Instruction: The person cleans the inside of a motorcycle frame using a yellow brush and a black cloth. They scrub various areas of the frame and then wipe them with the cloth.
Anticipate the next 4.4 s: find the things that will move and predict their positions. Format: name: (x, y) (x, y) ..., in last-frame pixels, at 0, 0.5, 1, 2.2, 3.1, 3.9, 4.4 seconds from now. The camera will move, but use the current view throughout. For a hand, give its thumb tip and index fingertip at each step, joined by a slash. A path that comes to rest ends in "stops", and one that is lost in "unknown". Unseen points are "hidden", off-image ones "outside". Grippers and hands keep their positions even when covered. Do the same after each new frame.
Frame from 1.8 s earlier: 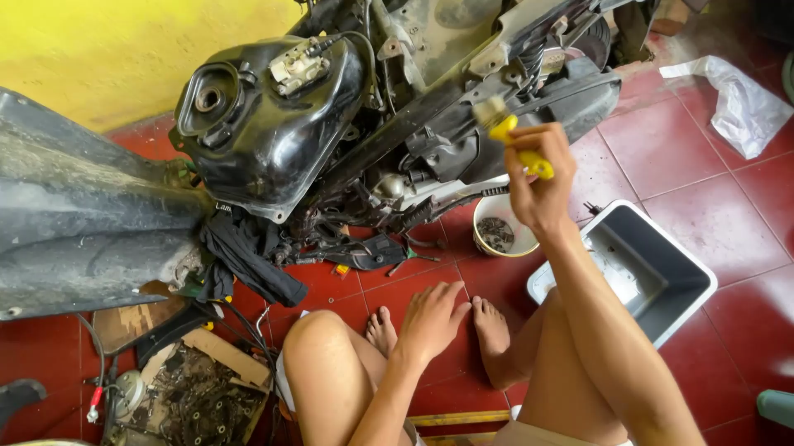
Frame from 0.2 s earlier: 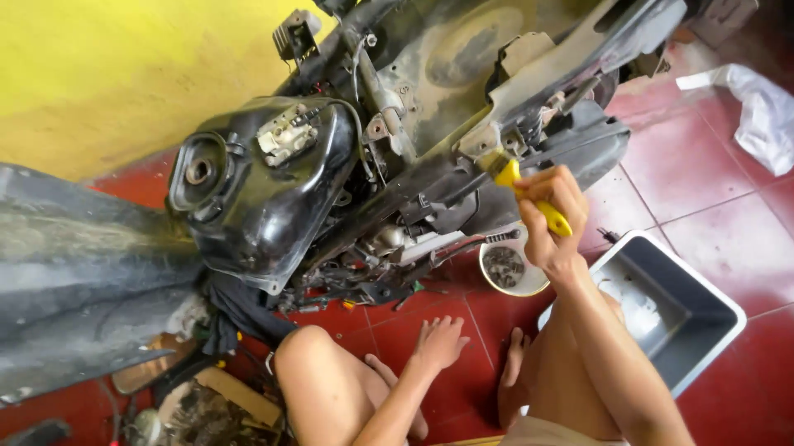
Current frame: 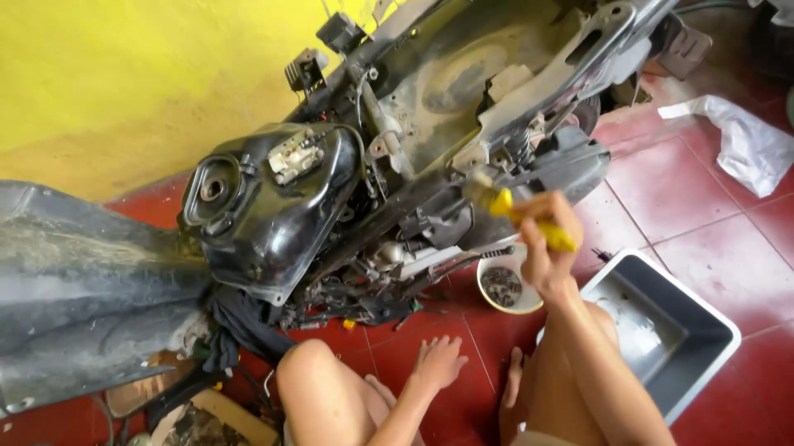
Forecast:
yellow-handled paintbrush: (517, 213) (512, 237) (374, 85) (368, 178) (362, 134) (352, 132) (362, 122)
right hand: (528, 224)/(525, 221) (531, 231)/(527, 231) (371, 136)/(366, 119) (371, 175)/(365, 169) (370, 138)/(364, 127) (362, 137)/(352, 127) (364, 134)/(355, 120)

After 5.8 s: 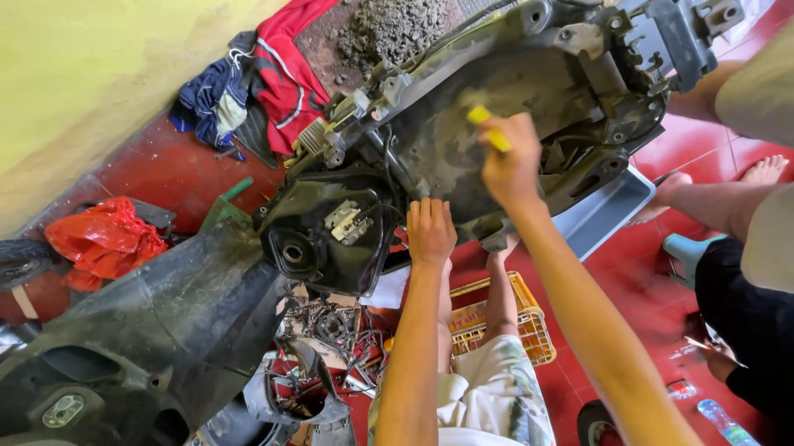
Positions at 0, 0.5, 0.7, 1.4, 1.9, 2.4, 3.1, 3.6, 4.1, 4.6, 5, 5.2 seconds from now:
yellow-handled paintbrush: (485, 123) (473, 139) (465, 138) (477, 176) (475, 179) (472, 194) (471, 158) (494, 153) (546, 196) (580, 184) (560, 207) (580, 210)
left hand: (448, 201)/(443, 211) (448, 200)/(443, 213) (448, 200)/(444, 213) (445, 200)/(442, 213) (431, 200)/(437, 213) stops
right hand: (474, 137)/(474, 137) (467, 151)/(463, 147) (466, 151)/(460, 149) (475, 169)/(474, 166) (474, 174)/(474, 173) (466, 195)/(468, 189) (466, 169)/(471, 155) (500, 156)/(504, 144) (563, 185)/(566, 180) (594, 187)/(583, 181) (582, 211)/(575, 204) (590, 212)/(591, 214)

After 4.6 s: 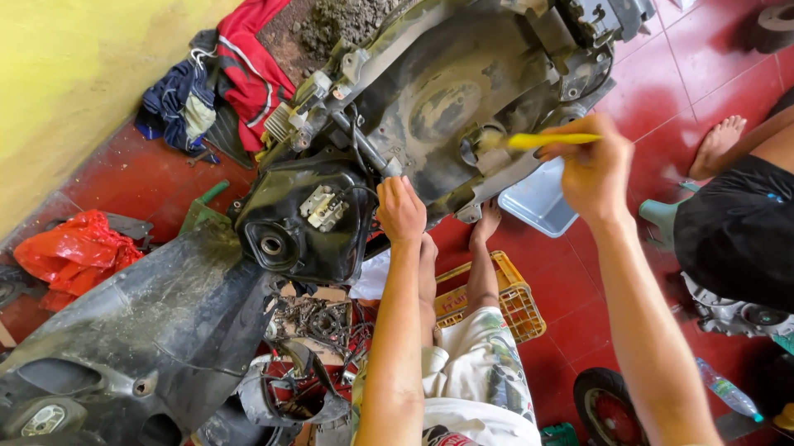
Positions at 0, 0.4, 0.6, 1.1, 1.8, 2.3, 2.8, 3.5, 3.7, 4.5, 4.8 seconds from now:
yellow-handled paintbrush: (538, 141) (522, 167) (541, 168) (544, 166) (505, 67) (446, 113) (526, 63) (411, 155) (435, 121) (425, 133) (423, 128)
left hand: (404, 174)/(407, 186) (405, 172)/(408, 184) (404, 174)/(407, 186) (407, 174)/(409, 186) (408, 171)/(410, 186) (410, 170)/(411, 183) (408, 171)/(409, 184) (407, 168)/(407, 180) (404, 169)/(406, 179) (383, 170)/(396, 178) (383, 172)/(396, 180)
right hand: (553, 144)/(540, 138) (544, 169)/(535, 161) (551, 169)/(551, 169) (548, 170)/(546, 170) (501, 87)/(494, 86) (461, 111)/(450, 108) (515, 88)/(503, 77) (425, 159)/(410, 156) (444, 148)/(419, 144) (428, 124)/(428, 125) (429, 114)/(426, 114)

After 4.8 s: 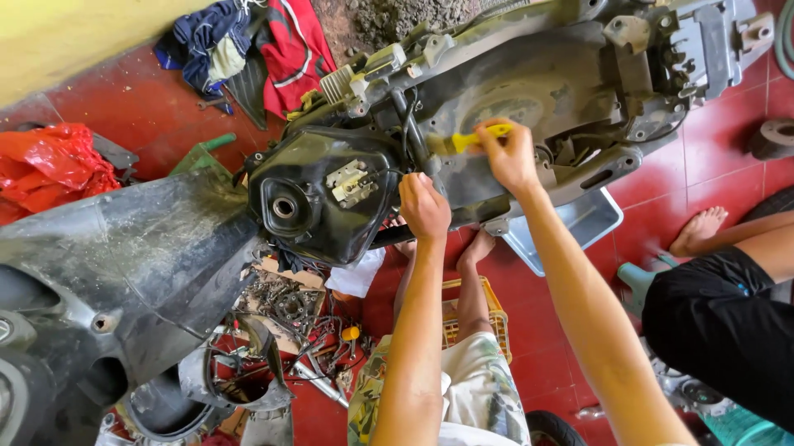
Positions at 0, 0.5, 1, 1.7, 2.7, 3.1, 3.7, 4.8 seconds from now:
yellow-handled paintbrush: (471, 139) (484, 159) (481, 169) (506, 131) (463, 124) (494, 99) (466, 117) (456, 109)
right hand: (482, 127)/(478, 126) (485, 159)/(481, 156) (487, 164)/(482, 161) (504, 139)/(500, 133) (465, 114)/(463, 111) (504, 107)/(501, 99) (482, 117)/(476, 115) (471, 129)/(459, 116)

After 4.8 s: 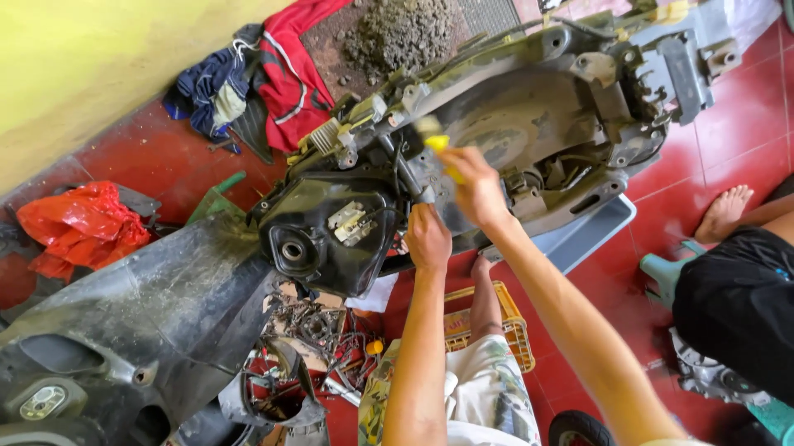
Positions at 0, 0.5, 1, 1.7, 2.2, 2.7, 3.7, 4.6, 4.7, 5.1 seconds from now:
yellow-handled paintbrush: (440, 149) (517, 126) (432, 167) (454, 145) (509, 122) (459, 157) (435, 161) (426, 156) (458, 143) (446, 132)
right hand: (458, 165)/(444, 156) (504, 151)/(498, 138) (453, 165)/(441, 164) (466, 151)/(461, 141) (499, 151)/(493, 141) (470, 171)/(463, 169) (453, 167)/(449, 158) (432, 167)/(429, 155) (459, 161)/(457, 149) (466, 140)/(461, 133)

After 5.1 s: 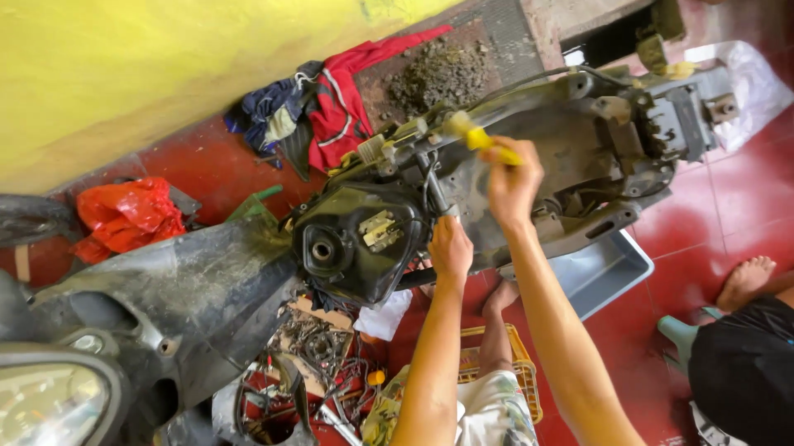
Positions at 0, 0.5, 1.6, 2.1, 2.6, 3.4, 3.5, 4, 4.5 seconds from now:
yellow-handled paintbrush: (485, 141) (519, 154) (502, 164) (458, 172) (526, 170) (637, 154) (582, 153) (601, 142) (500, 192)
right hand: (502, 150)/(498, 142) (524, 167)/(526, 157) (495, 185)/(490, 172) (466, 182)/(465, 172) (527, 189)/(525, 179) (604, 180)/(618, 161) (570, 174)/(575, 158) (584, 170)/(580, 149) (511, 205)/(499, 194)

